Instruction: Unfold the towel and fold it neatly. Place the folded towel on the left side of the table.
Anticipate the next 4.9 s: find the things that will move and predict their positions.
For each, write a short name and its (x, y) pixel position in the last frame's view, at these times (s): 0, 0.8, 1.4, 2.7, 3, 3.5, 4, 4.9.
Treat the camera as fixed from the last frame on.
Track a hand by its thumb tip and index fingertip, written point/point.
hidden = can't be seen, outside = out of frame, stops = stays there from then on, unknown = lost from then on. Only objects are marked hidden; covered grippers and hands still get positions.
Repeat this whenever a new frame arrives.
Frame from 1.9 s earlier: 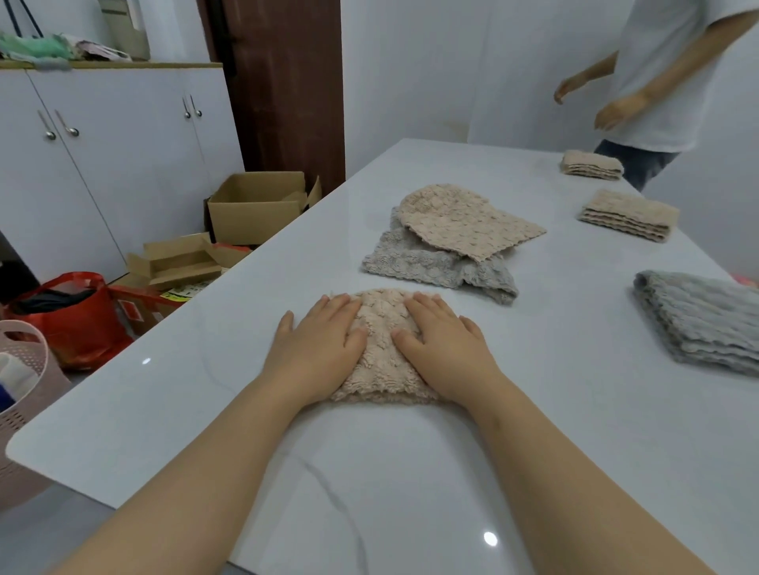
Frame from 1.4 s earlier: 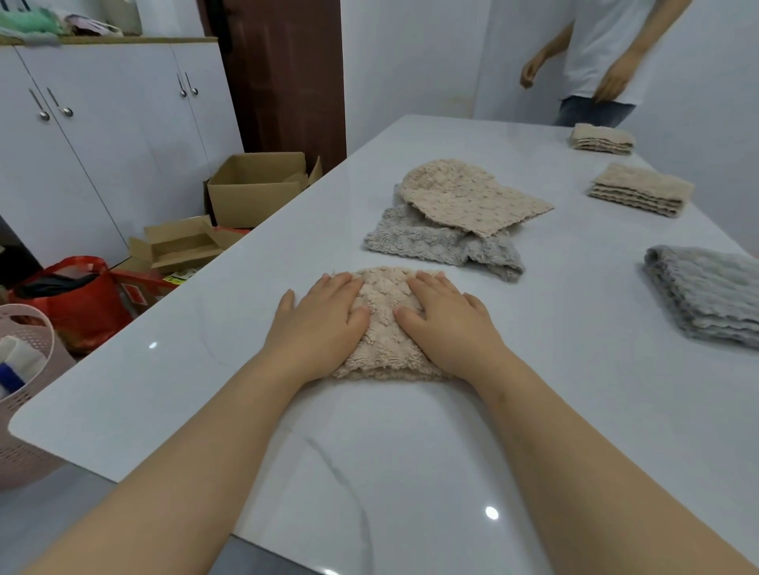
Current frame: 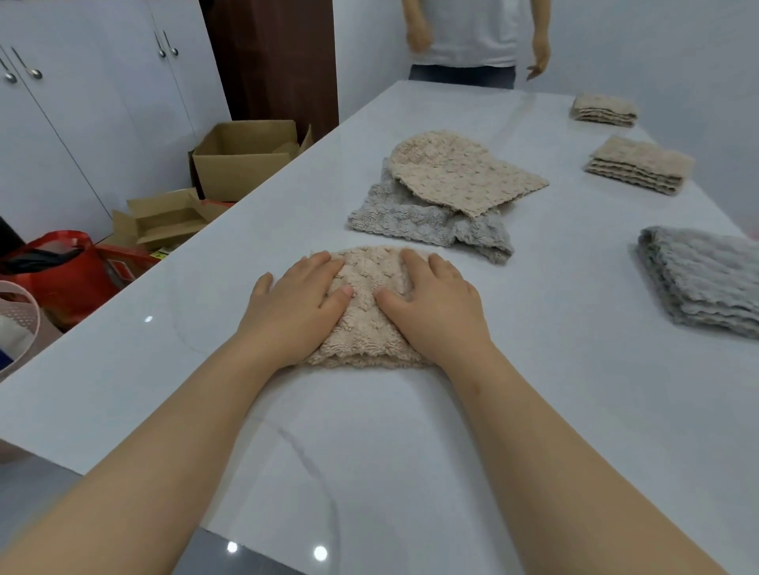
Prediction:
beige textured towel: (364, 308) (381, 312) (197, 268) (238, 101) (303, 91) (366, 89) (395, 95) (396, 93)
left hand: (346, 277)/(343, 248) (362, 275)/(352, 275) (157, 251)/(168, 246) (227, 88)/(232, 82) (299, 77)/(303, 77) (368, 78)/(373, 78) (398, 87)/(408, 90) (392, 96)/(399, 99)
right hand: (377, 285)/(402, 242) (396, 285)/(403, 288) (215, 218)/(211, 230) (249, 89)/(253, 96) (314, 82)/(317, 87) (375, 83)/(372, 90) (399, 88)/(399, 95) (388, 112)/(387, 115)

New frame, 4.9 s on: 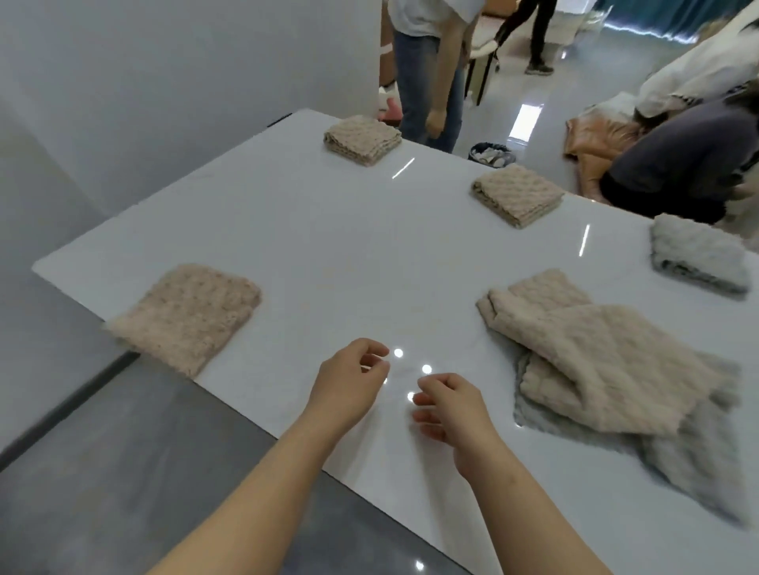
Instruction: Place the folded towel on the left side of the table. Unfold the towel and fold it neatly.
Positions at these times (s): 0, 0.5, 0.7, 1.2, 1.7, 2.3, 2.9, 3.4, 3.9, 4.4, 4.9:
beige textured towel: (599, 353) (599, 353) (599, 353) (599, 353) (599, 353) (617, 430) (623, 432) (688, 389) (652, 356) (669, 338) outside
gray textured towel: (676, 448) (676, 448) (676, 448) (711, 435) outside outside outside outside outside outside outside
left hand: (382, 357)/(390, 348) (492, 495)/(500, 480) (564, 559)/(570, 541) outside/(758, 567) outside outside outside/(756, 480) outside outside outside/(752, 365) outside
right hand: (420, 379)/(415, 381) (540, 506)/(533, 512) (620, 554)/(613, 557) (740, 500)/(705, 457) outside outside outside outside outside outside outside

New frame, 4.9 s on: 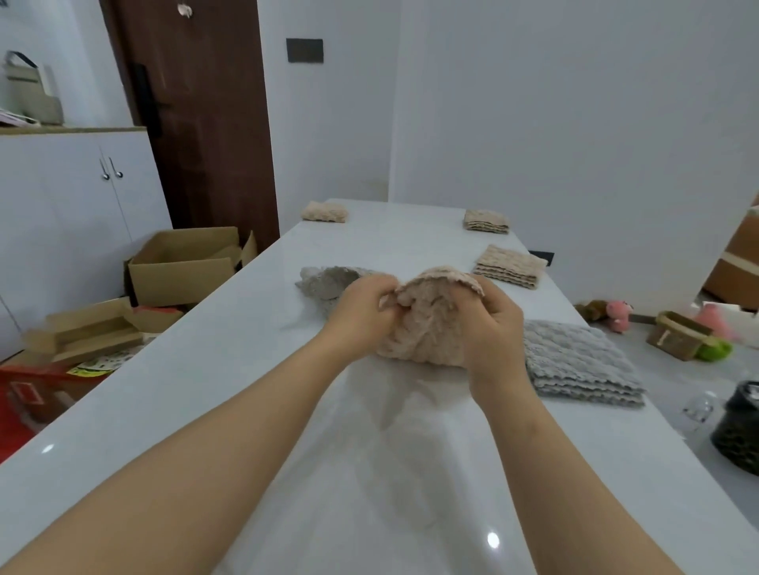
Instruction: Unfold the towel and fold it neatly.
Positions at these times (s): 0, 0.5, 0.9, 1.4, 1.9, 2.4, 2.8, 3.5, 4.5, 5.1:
beige textured towel: (429, 318) (339, 344) (333, 463) (336, 465) (336, 431) (332, 441) (362, 418) (351, 416) (343, 441) (344, 426)
gray textured towel: (330, 283) (330, 283) (330, 283) (330, 283) (359, 292) (376, 299) stops
left hand: (397, 299)/(402, 305) (390, 231)/(375, 219) (321, 352)/(322, 344) (298, 340)/(308, 344) (284, 329)/(295, 309) (318, 377)/(304, 346) (346, 363)/(329, 336) (323, 427)/(320, 383) (274, 550)/(312, 446) (222, 476)/(248, 446)
right hand: (448, 278)/(436, 285) (485, 208)/(463, 210) (429, 338)/(435, 361) (389, 343)/(385, 310) (395, 309)/(406, 278) (352, 375)/(364, 350) (381, 362)/(391, 339) (379, 424)/(392, 385) (356, 537)/(365, 493) (414, 494)/(403, 466)

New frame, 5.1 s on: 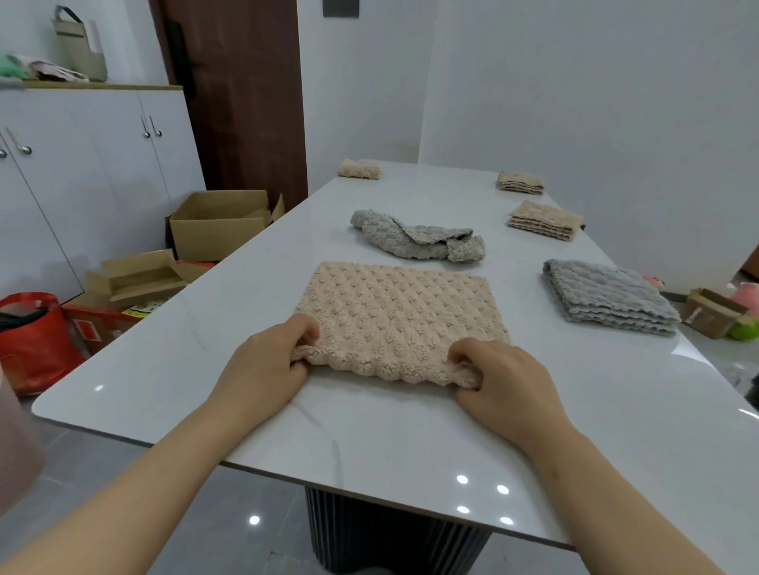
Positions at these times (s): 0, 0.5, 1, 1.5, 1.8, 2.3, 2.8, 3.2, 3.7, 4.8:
beige textured towel: (401, 322) (398, 313) (394, 327) (391, 322) (388, 314) (385, 318) (381, 316) (381, 319) (379, 314) (376, 312)
left hand: (297, 357)/(318, 335) (291, 340)/(302, 309) (294, 316)/(294, 335) (293, 266)/(285, 288) (301, 260)/(293, 280) (305, 275)/(301, 286) (305, 272)/(304, 278) (305, 274)/(309, 274) (305, 260)/(305, 261) (286, 267)/(296, 266)
right hand: (461, 379)/(452, 358) (500, 334)/(494, 324) (497, 325)/(491, 328) (478, 279)/(479, 281) (479, 271)/(467, 274) (469, 284)/(465, 296) (464, 285)/(472, 294) (460, 288)/(458, 287) (456, 279)/(452, 271) (462, 268)/(462, 257)

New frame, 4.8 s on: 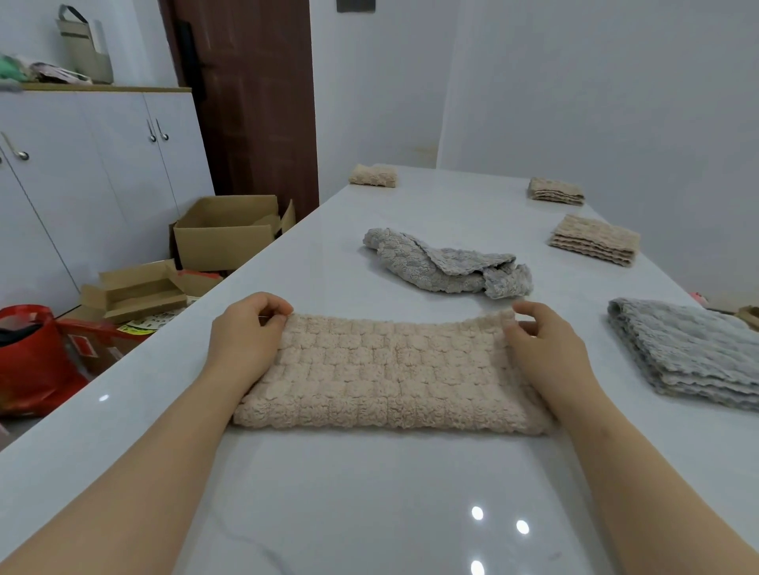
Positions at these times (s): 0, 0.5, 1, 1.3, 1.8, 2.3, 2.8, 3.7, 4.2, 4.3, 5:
beige textured towel: (395, 372) (404, 369) (428, 366) (427, 366) (427, 367) (409, 363) (370, 371) (351, 362) (364, 365) stops
left hand: (280, 310)/(292, 309) (421, 352)/(425, 310) (451, 379)/(444, 335) (452, 379)/(438, 330) (460, 393)/(449, 340) (414, 315)/(414, 291) (356, 292)/(355, 276) (309, 349)/(314, 337) (358, 326)/(347, 283) (359, 342)/(342, 306) (353, 344)/(342, 309)
right hand: (512, 316)/(509, 298) (503, 335)/(502, 305) (515, 343)/(526, 309) (515, 343)/(522, 304) (517, 337)/(517, 294) (465, 291)/(475, 241) (381, 313)/(399, 262) (388, 344)/(377, 301) (371, 345)/(370, 298) (368, 351)/(373, 308) (385, 339)/(381, 319)

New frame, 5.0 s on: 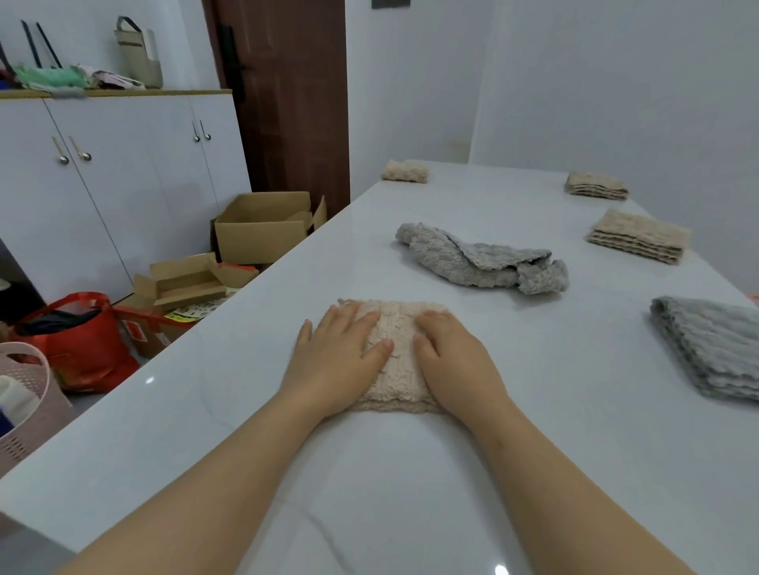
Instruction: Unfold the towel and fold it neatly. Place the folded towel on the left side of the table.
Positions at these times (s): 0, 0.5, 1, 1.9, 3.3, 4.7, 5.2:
beige textured towel: (395, 356) (389, 353) (390, 329) (348, 330) (258, 179) (341, 160) (325, 168)
left hand: (387, 333)/(376, 301) (374, 340)/(328, 295) (366, 315)/(355, 298) (308, 353)/(309, 315) (258, 194)/(268, 188) (348, 194)/(364, 189) (296, 225)/(308, 224)
right hand: (417, 329)/(414, 311) (416, 336)/(440, 335) (420, 308)/(435, 300) (385, 347)/(383, 336) (288, 210)/(300, 215) (378, 218)/(383, 220) (317, 242)/(322, 243)

